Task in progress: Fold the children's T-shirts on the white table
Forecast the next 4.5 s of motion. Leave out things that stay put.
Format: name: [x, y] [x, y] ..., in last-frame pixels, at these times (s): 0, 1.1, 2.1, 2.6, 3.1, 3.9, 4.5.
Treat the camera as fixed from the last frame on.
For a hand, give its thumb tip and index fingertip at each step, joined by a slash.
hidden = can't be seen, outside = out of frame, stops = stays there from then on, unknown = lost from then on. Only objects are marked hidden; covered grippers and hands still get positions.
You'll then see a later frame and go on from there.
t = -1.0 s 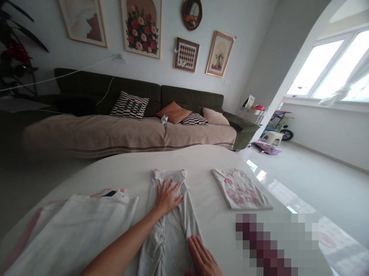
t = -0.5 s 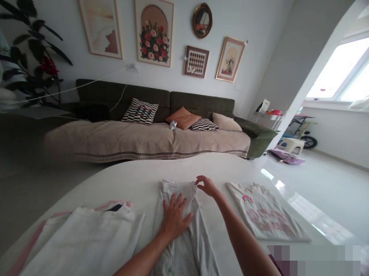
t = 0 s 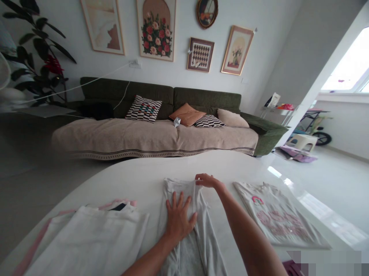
light grey T-shirt with blue lettering: [189, 238] [182, 242] [187, 232] outside outside outside outside
left hand: [196, 214]/[191, 197] [181, 199]/[174, 185] [175, 175]/[172, 175] [166, 234]/[171, 222] outside outside outside
right hand: [195, 181]/[197, 179] [185, 199]/[190, 188] [196, 178]/[199, 177] [234, 247]/[221, 226] outside outside [230, 251]/[224, 244]

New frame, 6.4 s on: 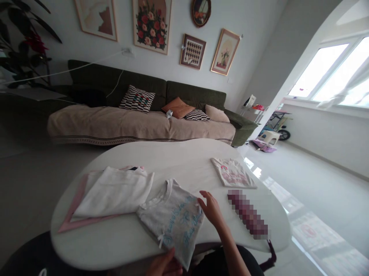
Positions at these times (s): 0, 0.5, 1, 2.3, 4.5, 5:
light grey T-shirt with blue lettering: [175, 219] [177, 217] [190, 209] stops
right hand: [200, 201]/[199, 198] [192, 202]/[194, 200] [214, 198]/[214, 199] [194, 191]/[199, 183] unknown

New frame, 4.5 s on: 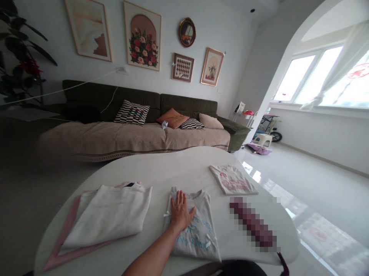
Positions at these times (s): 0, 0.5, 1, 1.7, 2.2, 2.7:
light grey T-shirt with blue lettering: [193, 226] [193, 226] [193, 226] [192, 221] [218, 213] [239, 176]

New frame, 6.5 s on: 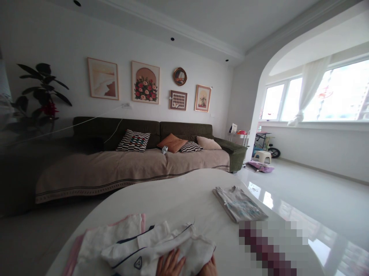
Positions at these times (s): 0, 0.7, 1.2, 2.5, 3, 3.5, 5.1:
white T-shirt with navy number 7: [161, 249] [161, 250] [148, 253] [204, 184] [193, 252] [191, 245] [192, 239]
right hand: [192, 266]/[192, 258] [192, 272]/[188, 261] [182, 231]/[184, 228] [251, 171]/[250, 168] outside [217, 221]/[212, 218] [200, 202]/[196, 204]

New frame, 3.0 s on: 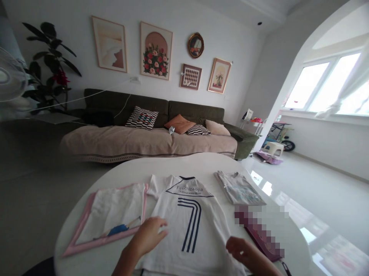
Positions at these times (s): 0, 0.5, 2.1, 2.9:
white T-shirt with navy number 7: [187, 222] [187, 217] [188, 214] [186, 207]
left hand: [166, 232]/[170, 226] [183, 220]/[182, 205] [179, 217]/[177, 207] [185, 219]/[182, 203]
right hand: [234, 252]/[227, 251] [214, 200]/[210, 197] [200, 182]/[196, 183] [193, 210]/[194, 199]

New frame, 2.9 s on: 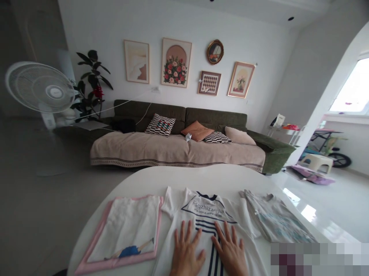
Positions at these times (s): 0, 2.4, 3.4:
left hand: [206, 254]/[202, 231] outside/[205, 245] [201, 213]/[195, 197]
right hand: [216, 242]/[217, 226] [245, 259]/[235, 254] [228, 209]/[227, 203]

